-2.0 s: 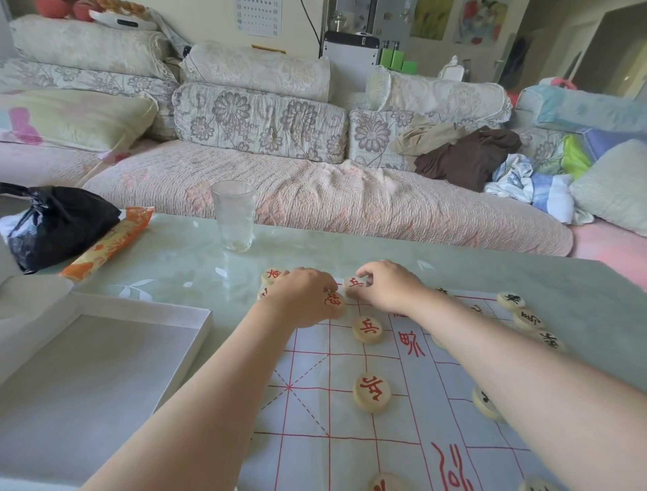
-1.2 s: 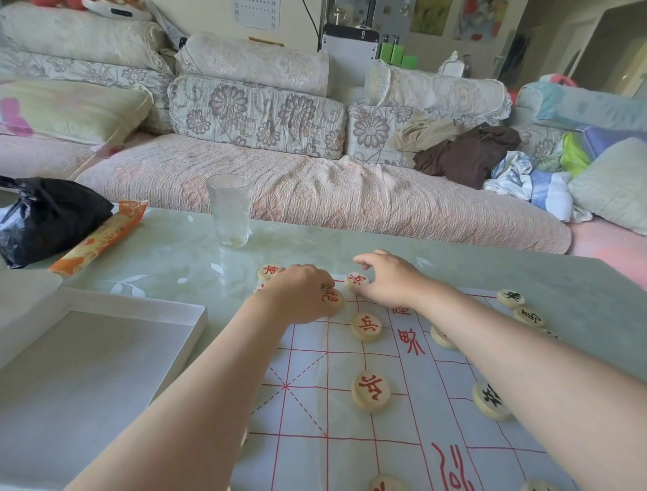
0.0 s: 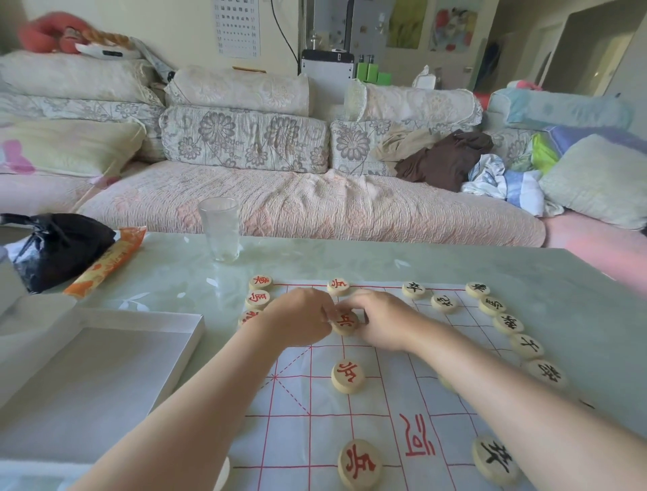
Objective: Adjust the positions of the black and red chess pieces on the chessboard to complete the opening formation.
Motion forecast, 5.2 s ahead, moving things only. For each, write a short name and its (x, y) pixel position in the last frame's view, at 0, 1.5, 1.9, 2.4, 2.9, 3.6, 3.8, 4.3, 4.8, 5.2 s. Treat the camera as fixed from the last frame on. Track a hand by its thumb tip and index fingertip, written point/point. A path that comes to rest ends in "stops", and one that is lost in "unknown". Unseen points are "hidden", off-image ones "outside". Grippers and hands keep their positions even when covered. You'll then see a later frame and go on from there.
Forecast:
round black soldier chess piece: (467, 392) (467, 392) (467, 392) (467, 392) (467, 392) (443, 412) (446, 414) (449, 421) (463, 432) (475, 456)
left hand: (325, 322)/(336, 320) (329, 369)/(342, 352) (331, 388)/(341, 360) (341, 388)/(344, 361) (349, 374)/(355, 343) (463, 460)/(467, 415) (478, 471)/(479, 421) (481, 464)/(484, 417) (499, 483)/(482, 424) outside/(479, 419)
right hand: (349, 328)/(333, 313) (332, 390)/(350, 370) (341, 396)/(350, 383) (342, 387)/(344, 380) (396, 364)/(383, 333) outside/(483, 422) (501, 490)/(489, 435) (516, 478)/(481, 404) outside/(490, 456) outside/(489, 435)

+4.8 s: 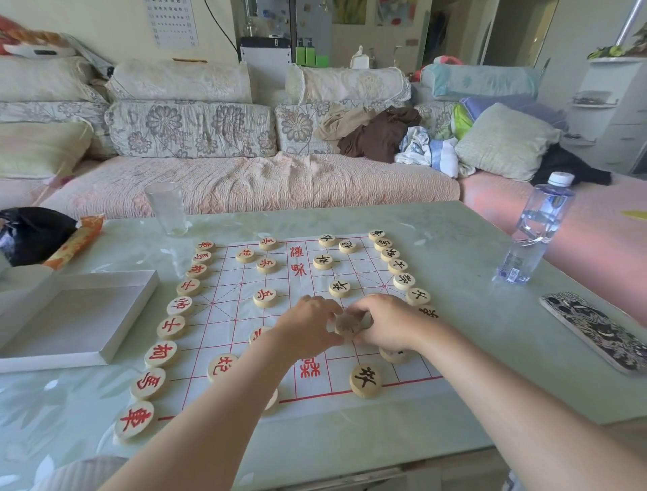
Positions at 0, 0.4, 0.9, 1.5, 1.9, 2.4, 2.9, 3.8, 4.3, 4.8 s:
left hand: (345, 334)/(343, 307) (343, 337)/(340, 304) (349, 361)/(351, 350) (351, 390)/(357, 368) (362, 392)/(360, 365) (372, 393)/(364, 352) (375, 344)/(380, 335) (386, 354)/(389, 331) (445, 369)/(449, 353) (455, 369)/(467, 356)
right hand: (353, 335)/(344, 322) (354, 334)/(344, 311) (355, 388)/(368, 359) (360, 392)/(358, 368) (366, 401)/(352, 368) (417, 333)/(395, 314) (384, 354)/(388, 328) (391, 358)/(383, 338) (461, 363)/(449, 349) (466, 382)/(461, 350)

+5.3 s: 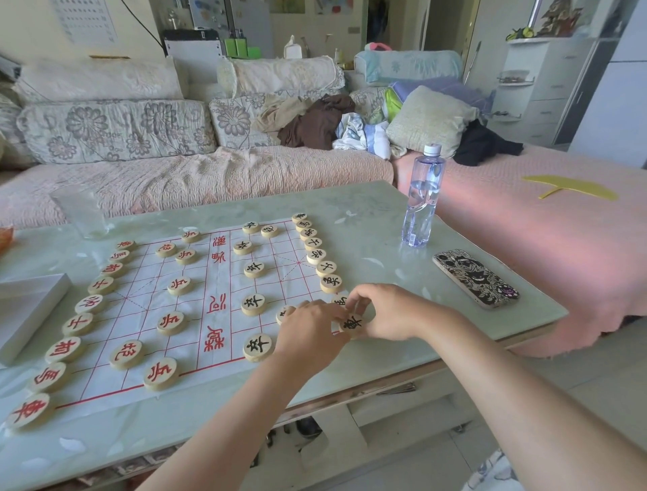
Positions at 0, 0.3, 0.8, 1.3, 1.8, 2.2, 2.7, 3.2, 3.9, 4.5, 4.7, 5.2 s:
left hand: (348, 328)/(350, 312) (347, 318)/(346, 302) (339, 299)/(337, 286) (323, 287)/(328, 276) (316, 281)/(325, 278) (325, 285)/(327, 275) (310, 270)/(320, 264) (320, 269)/(321, 262) (301, 257)/(311, 251) (307, 261)/(313, 255) (308, 259)/(315, 249) (306, 256)/(310, 245)
right hand: (343, 336)/(345, 309) (352, 318)/(349, 303) (346, 303)/(336, 290) (365, 286)/(347, 274) (342, 282)/(333, 270) (339, 286)/(329, 272) (349, 264)/(327, 256) (329, 271)/(325, 263) (339, 248)/(321, 239) (337, 253)/(317, 244) (326, 256)/(318, 244) (326, 250)/(319, 239)

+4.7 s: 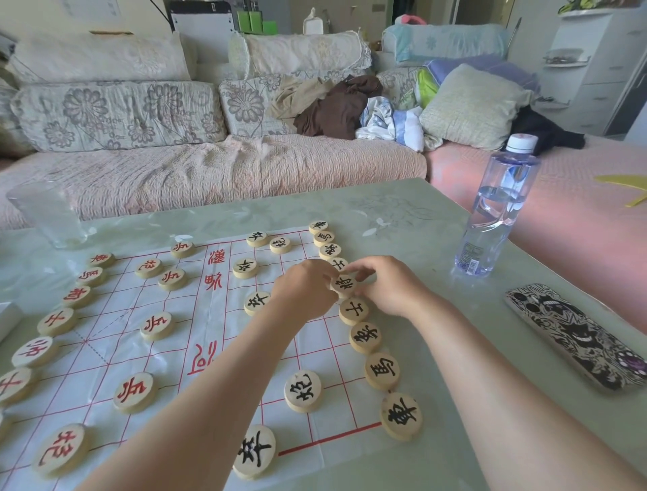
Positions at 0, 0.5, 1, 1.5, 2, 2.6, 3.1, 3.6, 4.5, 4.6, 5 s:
left hand: (330, 293)/(340, 277) (327, 287)/(334, 272) (317, 271)/(329, 257) (315, 268)/(321, 247) (246, 297)/(256, 278) (252, 316)/(253, 277) (215, 268)/(230, 256) (231, 269)/(243, 250) (248, 273)/(247, 251) (247, 270)/(245, 246) (240, 239)/(252, 225)
right hand: (354, 288)/(344, 270) (354, 279)/(345, 264) (349, 264)/(334, 251) (346, 257)/(335, 240) (264, 308)/(256, 288) (243, 320)/(255, 293) (274, 262)/(252, 248) (254, 274)/(251, 245) (251, 267)/(249, 243) (268, 248)/(262, 227) (285, 243)/(275, 224)

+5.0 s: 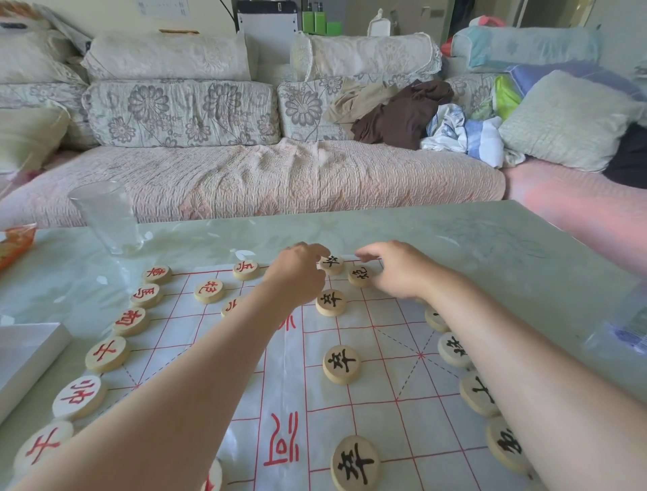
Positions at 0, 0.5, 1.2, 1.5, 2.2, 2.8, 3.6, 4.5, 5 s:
round black chariot chess piece: (404, 256) (404, 256) (404, 256) (404, 256) (404, 256) (408, 249) (404, 251) (416, 246) (418, 234)
left hand: (317, 267)/(330, 249) (315, 265)/(324, 242) (311, 268)/(326, 253) (319, 270)/(324, 253) (346, 244)/(353, 230) (393, 248)/(400, 244) (391, 255)/(404, 242) (392, 261)/(398, 248) (377, 250)/(405, 250)
right hand: (370, 275)/(356, 250) (356, 277)/(352, 245) (320, 260)/(322, 242) (336, 264)/(325, 239) (395, 232)/(380, 221) (426, 249)/(412, 247) (419, 246)/(409, 231) (418, 248)/(410, 230) (409, 235)/(407, 219)

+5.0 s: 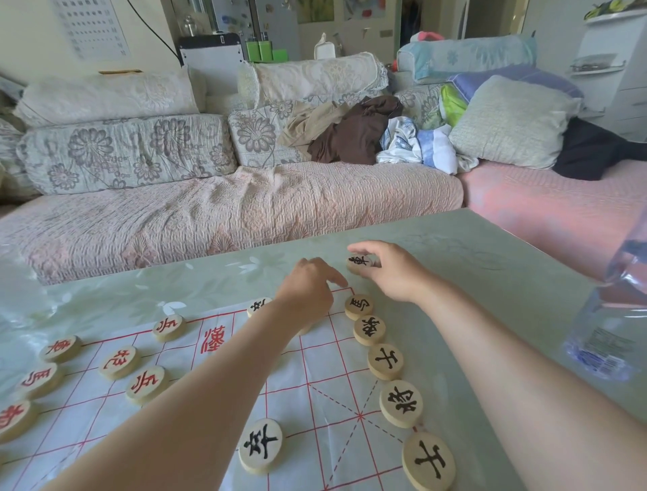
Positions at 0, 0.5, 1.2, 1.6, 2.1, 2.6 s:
round black chariot chess piece: (360, 262) (352, 283) stops
left hand: (317, 286)/(348, 282) (338, 290)/(342, 268) (338, 307)/(362, 293) (347, 308)/(353, 296) (340, 312)/(354, 298) (353, 333)/(367, 315)
right hand: (349, 265)/(348, 247) (354, 284)/(341, 256) (362, 294)/(363, 290) (365, 298)/(361, 294) (374, 304)/(370, 297) (383, 337)/(377, 307)

